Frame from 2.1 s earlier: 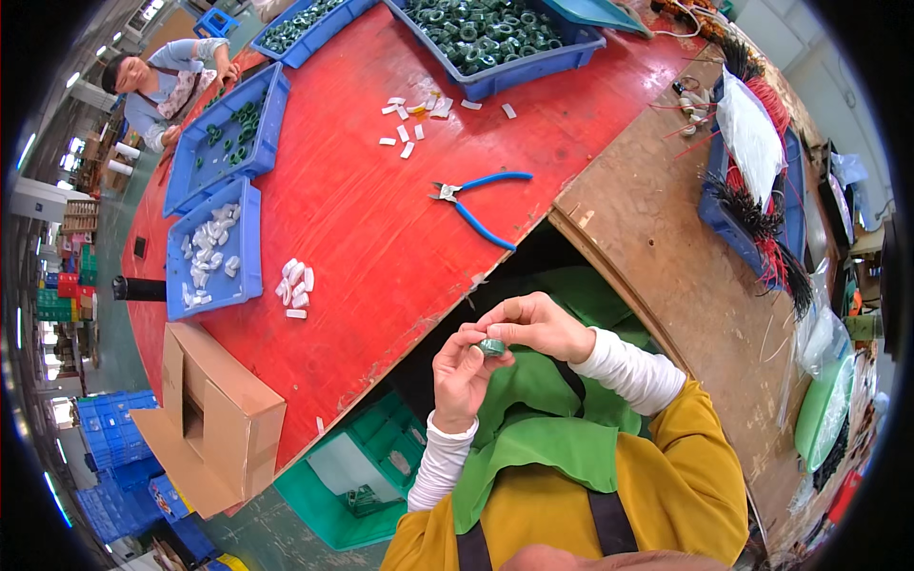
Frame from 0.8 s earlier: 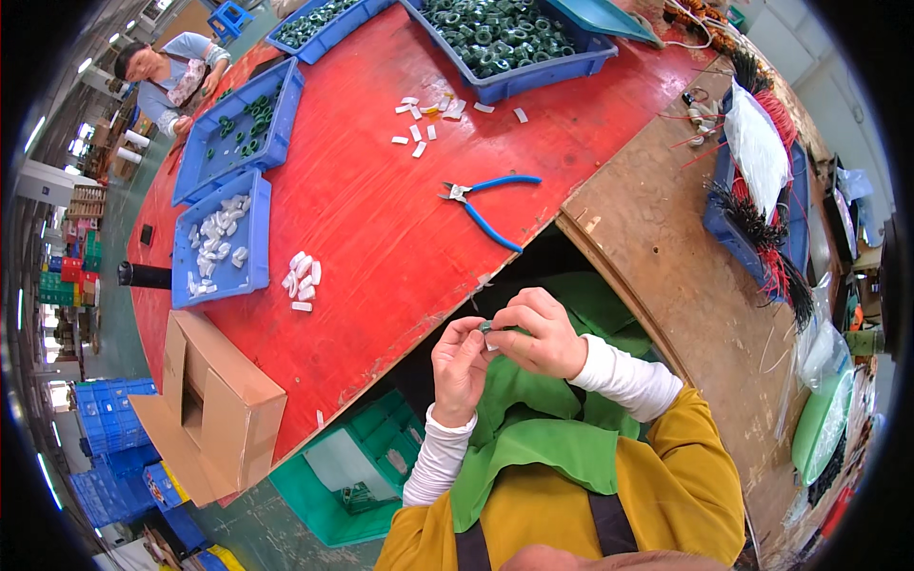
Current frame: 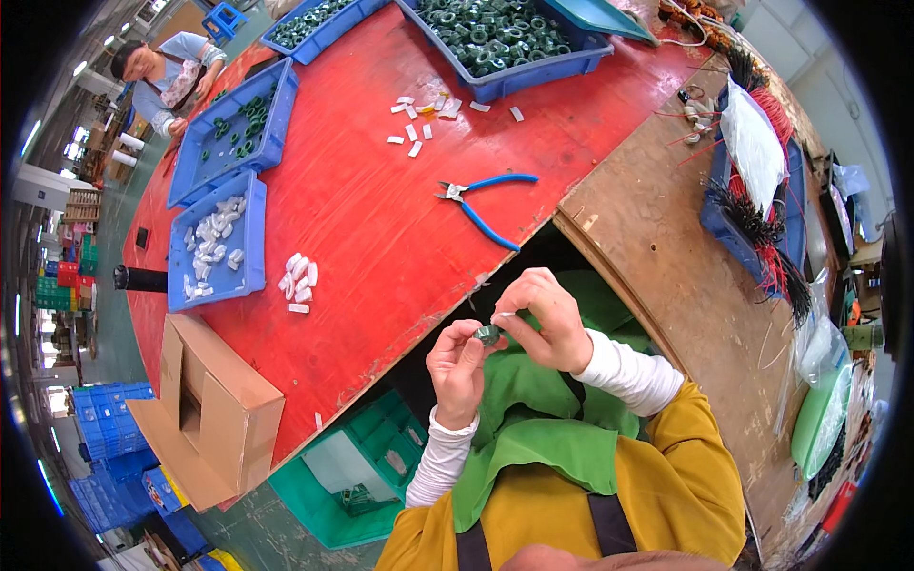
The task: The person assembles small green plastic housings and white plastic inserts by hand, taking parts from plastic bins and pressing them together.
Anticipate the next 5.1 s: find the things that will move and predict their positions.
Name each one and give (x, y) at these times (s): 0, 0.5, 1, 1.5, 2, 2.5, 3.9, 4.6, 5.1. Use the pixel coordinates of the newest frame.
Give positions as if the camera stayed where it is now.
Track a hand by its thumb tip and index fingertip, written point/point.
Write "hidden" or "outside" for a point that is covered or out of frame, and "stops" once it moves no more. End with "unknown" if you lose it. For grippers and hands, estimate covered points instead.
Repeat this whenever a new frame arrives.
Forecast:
green plastic ring: (487, 334) (493, 348) (493, 348) (495, 353) (494, 350) (488, 340) (492, 350) (490, 337) (462, 319)
small white plastic strip: (506, 315) (494, 330) (508, 332) (495, 332) (491, 339) (487, 351) (501, 323) (491, 348) (465, 332)
left hand: (477, 339)/(479, 326) (485, 352)/(491, 338) (484, 349)/(490, 338) (488, 355)/(492, 343) (484, 353)/(489, 342) (477, 343)/(479, 333) (477, 353)/(484, 342) (478, 341)/(481, 333) (450, 323)/(454, 316)
right hand: (503, 319)/(515, 312) (499, 331)/(503, 325) (510, 328)/(518, 327) (504, 332)/(509, 328) (501, 335)/(496, 338) (503, 344)/(502, 333) (500, 335)/(508, 326) (502, 338)/(493, 328) (488, 333)/(482, 314)

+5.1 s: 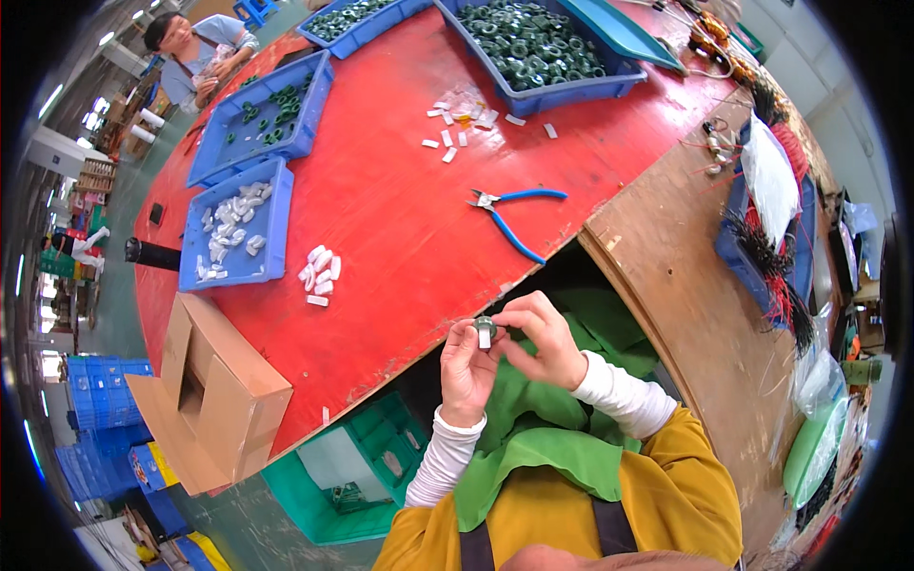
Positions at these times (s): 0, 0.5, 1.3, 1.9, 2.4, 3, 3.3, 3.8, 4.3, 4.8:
green plastic ring: (483, 325) (449, 305) (439, 312) (448, 312) (465, 312) (470, 327) (476, 338) (471, 333) (474, 335) (465, 316)
small white plastic strip: (484, 338) (449, 285) hidden hidden hidden hidden hidden hidden hidden hidden
left hand: (469, 328)/(474, 322) (435, 308)/(439, 302) (427, 317)/(429, 312) (448, 320)/(450, 307) (460, 321)/(457, 308) (470, 333)/(469, 321) (475, 346)/(474, 333) (474, 340)/(470, 328) (473, 344)/(473, 330) (481, 321)/(468, 310)
right hand: (508, 341)/(505, 321) (460, 290)/(459, 279) (456, 312)/(444, 293) (461, 317)/(464, 311) (478, 329)/(482, 324) (484, 321)/(489, 311) (484, 322)/(482, 319) (487, 331)/(487, 323) (487, 333)/(480, 342) (476, 313)/(472, 326)

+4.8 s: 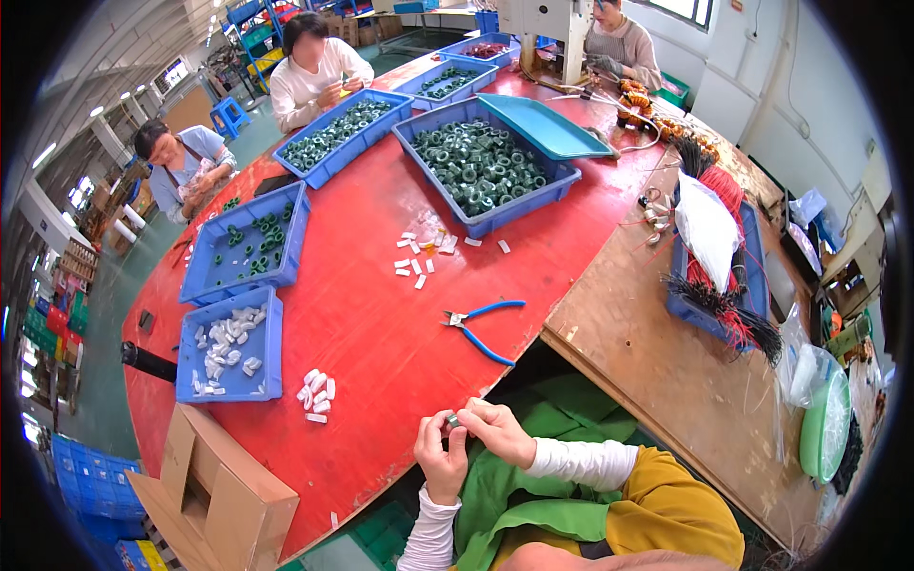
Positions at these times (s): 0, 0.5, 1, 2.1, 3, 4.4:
small white plastic strip: (316, 417) (316, 417) (316, 417) (316, 417) (316, 417) (432, 462)
left hand: (467, 422)/(455, 415) (428, 414)/(465, 424) (429, 424)/(432, 425) (320, 431)/(315, 430) (325, 456)/(317, 449) (422, 460)/(435, 457)
right hand: (462, 417)/(460, 428) (464, 439)/(457, 428) (505, 185)/(513, 170) (533, 353)/(528, 349) (509, 402)/(503, 400) (442, 461)/(433, 448)

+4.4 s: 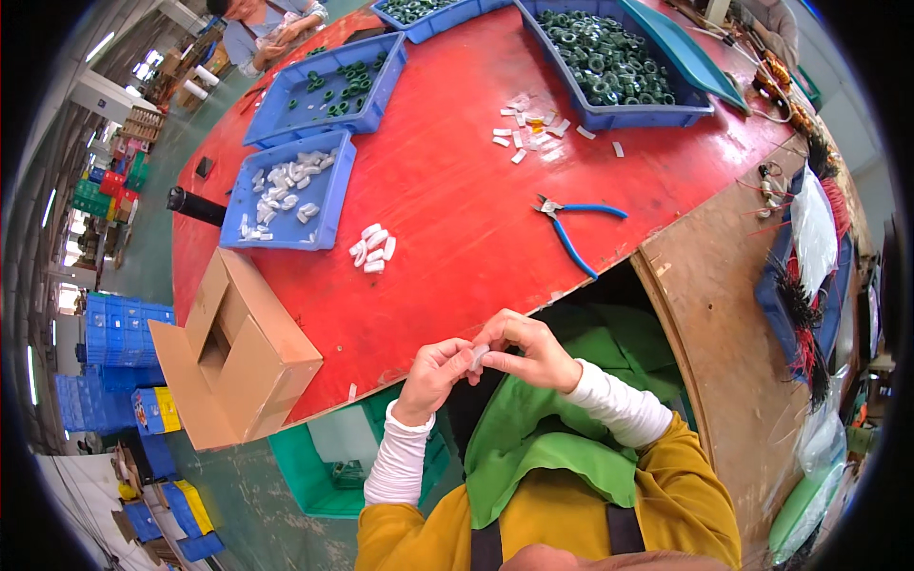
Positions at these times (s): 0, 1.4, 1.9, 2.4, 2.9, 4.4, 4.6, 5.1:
small white plastic strip: (478, 357) (505, 361) (513, 361) (513, 362) (519, 365) hidden hidden hidden
left hand: (468, 351)/(481, 351) (488, 363)/(488, 363) (481, 361)/(484, 358) (490, 359)/(493, 350) (515, 367)/(509, 366) (441, 329)/(478, 323) (434, 326)/(473, 317) (470, 295)/(460, 269)
right hand: (489, 358)/(484, 341) (516, 358)/(505, 352) (521, 366)/(519, 344) (522, 367)/(523, 336) (523, 373)/(521, 351) (496, 343)/(486, 316) (488, 329)/(480, 315) (496, 298)/(497, 300)

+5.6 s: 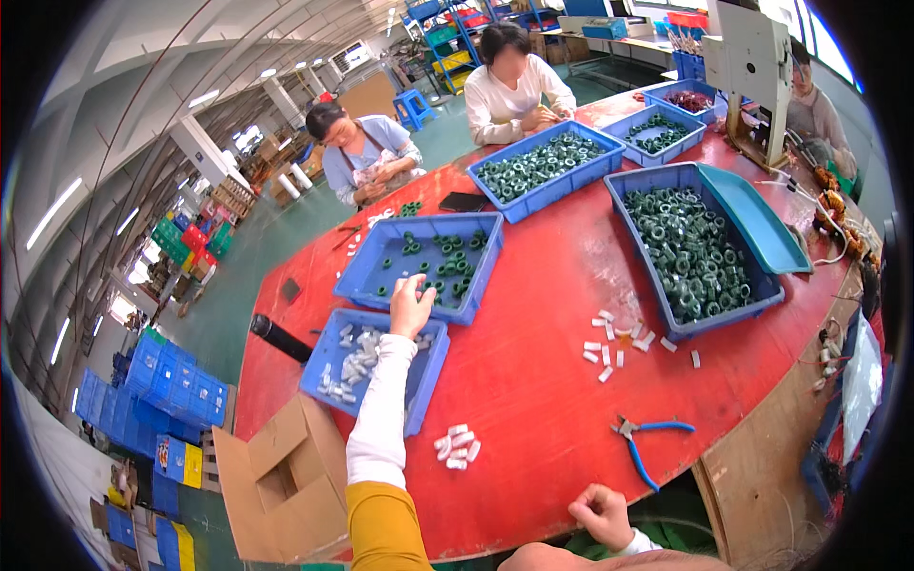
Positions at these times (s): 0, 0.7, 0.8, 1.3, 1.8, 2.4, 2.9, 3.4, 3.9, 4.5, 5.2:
small white plastic strip: hidden hidden hidden hidden hidden hidden hidden hidden hidden (587, 553) (611, 543)
green plastic ring: hidden hidden hidden hidden hidden hidden (502, 474) (581, 541) (585, 544) (583, 555) (565, 565)
green plastic ring: hidden hidden hidden hidden hidden (547, 441) (531, 452) stops
left hand: (439, 293)/(428, 277) (465, 277)/(466, 262) (466, 276)/(467, 261) (461, 265)/(455, 253) (497, 334)/(500, 319) (541, 439)/(545, 423) (499, 480)/(508, 466) (581, 537)/(595, 524) (588, 550)/(602, 530) (592, 555)/(596, 531) (564, 561)/(568, 551)
right hand: (573, 507)/(581, 511) (582, 518)/(586, 520) (582, 518)/(586, 519) (583, 518)/(586, 523) (570, 510)/(572, 511) (602, 537)/(602, 540) (601, 536)/(601, 542) (612, 542)/(619, 539) (608, 552)/(618, 547) (613, 557)/(607, 539) (610, 556)/(610, 543)

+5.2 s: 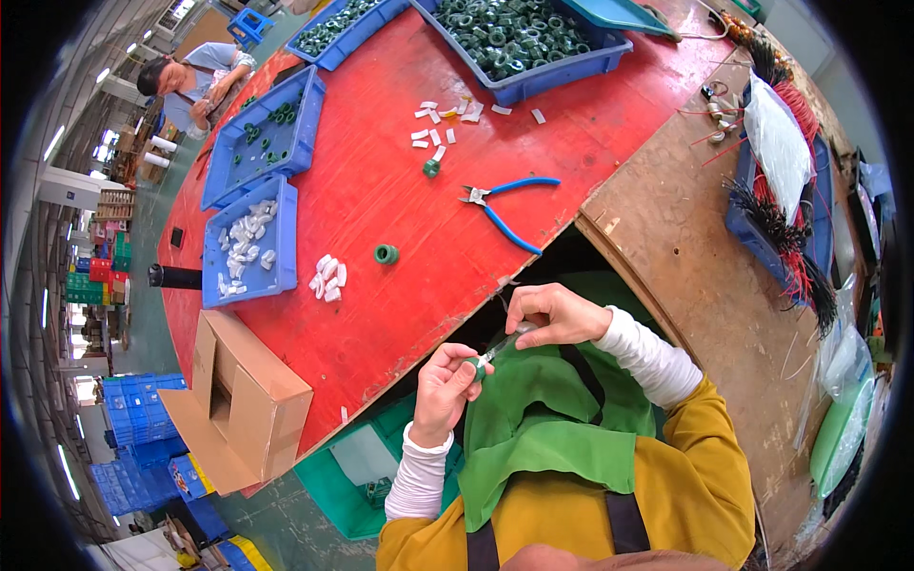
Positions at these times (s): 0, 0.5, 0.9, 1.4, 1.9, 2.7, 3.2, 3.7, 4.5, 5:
small white plastic strip: (517, 331) (501, 331) (497, 327) (501, 334) (501, 337) (480, 348) (485, 341) (493, 364) (494, 310) (499, 318)
green plastic ring: (476, 368) (485, 360) (484, 358) (479, 363) (480, 357) (480, 338) (481, 327) (477, 320) (494, 352) (490, 356)
left hand: (471, 363)/(475, 352) (470, 358)/(480, 347) (465, 358)/(476, 346) (463, 363)/(474, 351) (465, 357)/(475, 343) (465, 343)/(470, 329) (473, 335)/(474, 323) (465, 324)/(466, 314) (483, 356)/(489, 342) (480, 357)/(493, 342)
right hand: (524, 348)/(518, 331) (512, 333)/(499, 321) (508, 323)/(500, 312) (513, 334)/(505, 323) (509, 336)/(502, 322) (513, 334)/(505, 316) (496, 343)/(493, 332) (495, 370)/(495, 359) (494, 321)/(499, 318) (500, 326)/(497, 314)

